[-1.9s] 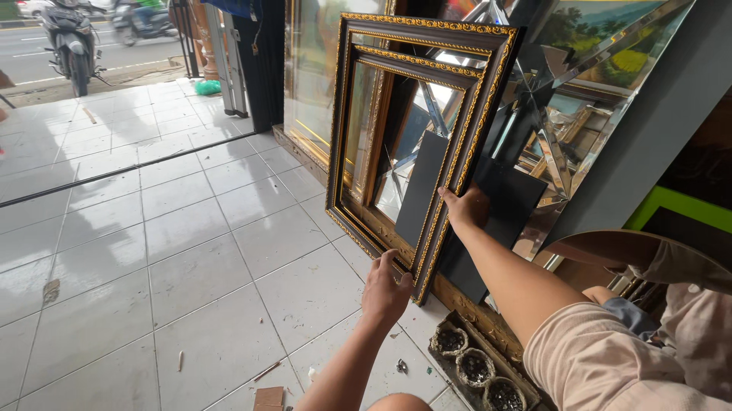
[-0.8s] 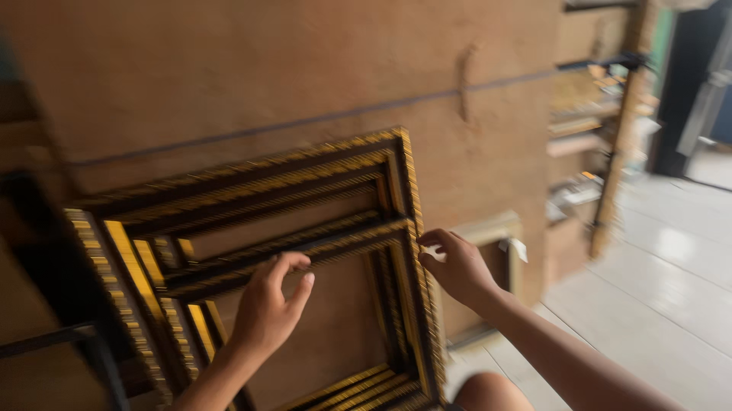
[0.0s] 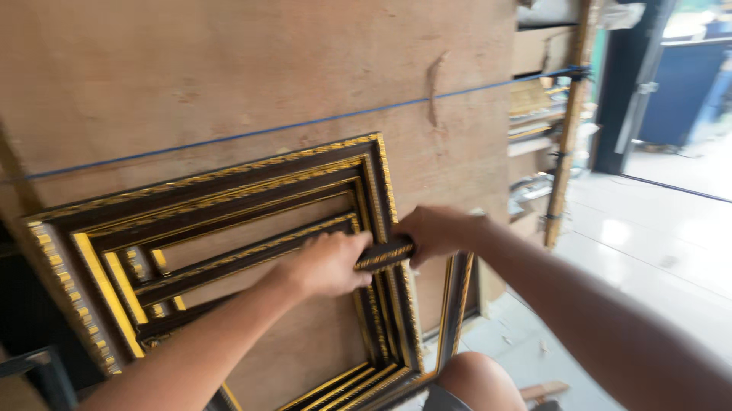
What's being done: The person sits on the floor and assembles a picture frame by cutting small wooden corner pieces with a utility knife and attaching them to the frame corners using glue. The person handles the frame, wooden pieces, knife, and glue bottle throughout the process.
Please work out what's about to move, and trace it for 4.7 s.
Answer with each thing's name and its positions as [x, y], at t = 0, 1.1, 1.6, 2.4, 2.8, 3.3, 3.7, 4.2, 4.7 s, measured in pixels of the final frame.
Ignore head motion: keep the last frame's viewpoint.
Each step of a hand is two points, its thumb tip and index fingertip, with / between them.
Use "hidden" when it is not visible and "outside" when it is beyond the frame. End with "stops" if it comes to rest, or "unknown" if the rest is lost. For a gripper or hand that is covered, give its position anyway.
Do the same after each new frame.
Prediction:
dark picture frame with plain black back: [326, 337] [671, 319] [653, 331] [649, 345] stops
left hand: [372, 276]/[368, 242] [638, 388]/[655, 351] outside/[617, 410] outside outside outside outside outside outside
right hand: [410, 269]/[400, 244] [727, 384]/[724, 373] [606, 396]/[616, 374] outside outside outside outside outside outside

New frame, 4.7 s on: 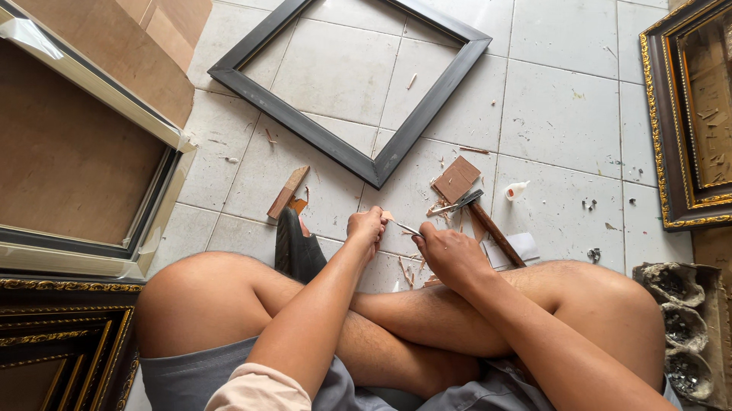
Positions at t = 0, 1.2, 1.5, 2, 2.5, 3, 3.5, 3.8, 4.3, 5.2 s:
metal utility knife: [414, 233] [407, 218] [423, 226] [444, 241] [430, 251] [421, 243] [417, 240] [416, 231] [433, 225] [478, 241]
small triangular wooden piece: [387, 217] [386, 217] [387, 217] [408, 224] [388, 221] [389, 220] [390, 219] [390, 220] [389, 214] [425, 190]
left hand: [379, 213]/[386, 220] [380, 213]/[387, 223] [381, 210]/[386, 223] [418, 227]/[415, 234] [382, 215]/[380, 226] [378, 219]/[386, 224] [378, 221]/[389, 226] [380, 221]/[390, 229] [376, 208]/[383, 217] [403, 238]/[393, 201]
right hand: [419, 237]/[429, 242] [410, 227]/[418, 237] [423, 230]/[429, 240] [418, 221]/[423, 237] [419, 235]/[430, 244] [420, 236]/[431, 246] [418, 238]/[428, 250] [419, 234]/[428, 244] [433, 229]/[440, 237] [442, 184]/[442, 179]

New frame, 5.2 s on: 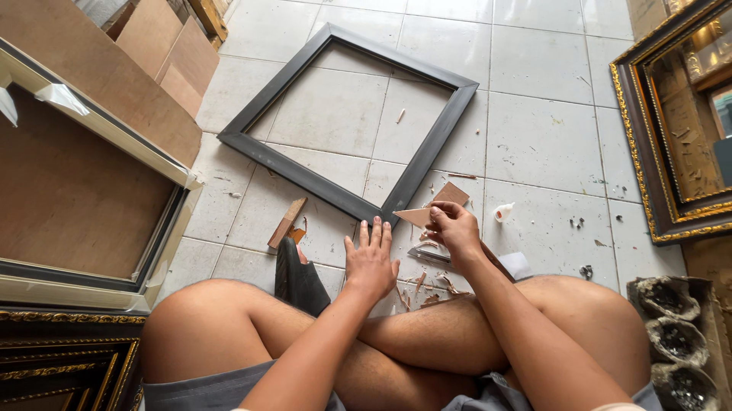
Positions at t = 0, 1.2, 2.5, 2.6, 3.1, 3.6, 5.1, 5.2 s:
small triangular wooden piece: [416, 216] [386, 224] [347, 205] stops
small white glue bottle: [503, 212] [502, 212] [400, 226] [401, 226] [408, 229] [404, 224] [379, 228] [385, 228]
left hand: [397, 262]/[386, 226] [382, 250]/[374, 220] [375, 252]/[363, 213] [375, 252]/[363, 213] [373, 253]/[363, 214] [374, 254]/[363, 215] [352, 221]/[351, 205] [358, 220]/[352, 206]
right hand: [432, 209]/[432, 205] [479, 208]/[514, 208] [392, 227]/[397, 230] [392, 227]/[397, 230] [401, 231]/[406, 235] [398, 227]/[404, 232] [373, 231]/[391, 245] [380, 231]/[397, 246]

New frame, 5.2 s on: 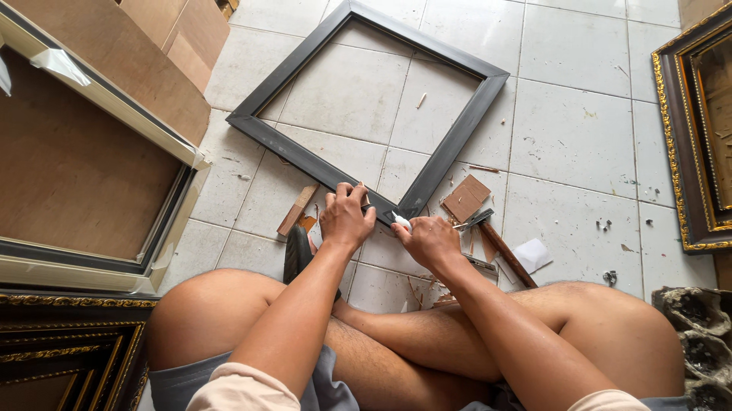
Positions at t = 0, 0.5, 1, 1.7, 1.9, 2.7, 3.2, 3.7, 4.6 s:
small triangular wooden piece: [365, 196] [364, 197] [365, 196] [400, 207] [402, 209] [403, 215] [399, 216] stops
small white glue bottle: [403, 223] [401, 229] [439, 207] [526, 202] stops
left hand: [372, 212]/[367, 196] [372, 210]/[359, 193] [362, 200]/[358, 189] [385, 204]/[388, 186] [387, 205]/[390, 188] [391, 208]/[397, 196] [366, 195]/[363, 182] [367, 195]/[361, 181] [385, 259]/[388, 215]
right hand: [396, 225]/[413, 241] [394, 230]/[413, 249] [426, 202]/[430, 230] [520, 204]/[529, 201] [520, 215]/[545, 205] [400, 231]/[414, 197] [403, 232]/[415, 199] [403, 232]/[415, 198] [417, 251]/[406, 215]

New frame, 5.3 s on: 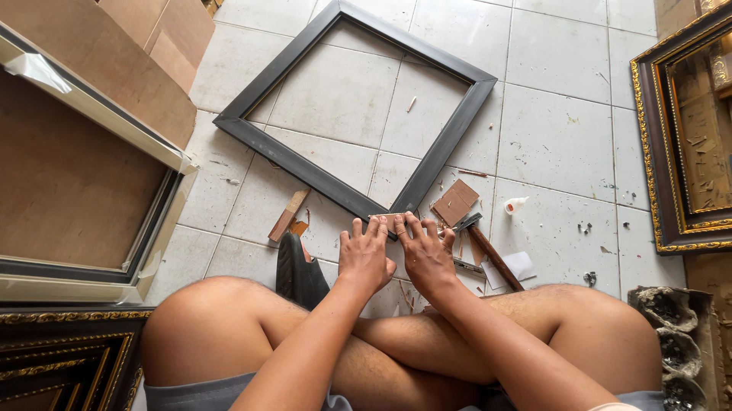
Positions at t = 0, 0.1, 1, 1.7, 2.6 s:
dark picture frame with plain black back: [358, 113] [358, 113] [358, 113] [370, 123] [396, 129]
small triangular wooden piece: [390, 221] [391, 220] [389, 222] [443, 219] [536, 137]
left hand: [385, 263]/[383, 220] [385, 262]/[383, 219] [384, 264]/[393, 222] [425, 217]/[411, 196] [420, 176]/[399, 155]
right hand: [417, 251]/[398, 220] [416, 251]/[397, 221] [417, 246]/[398, 221] [391, 244]/[383, 220] [402, 205]/[377, 209]

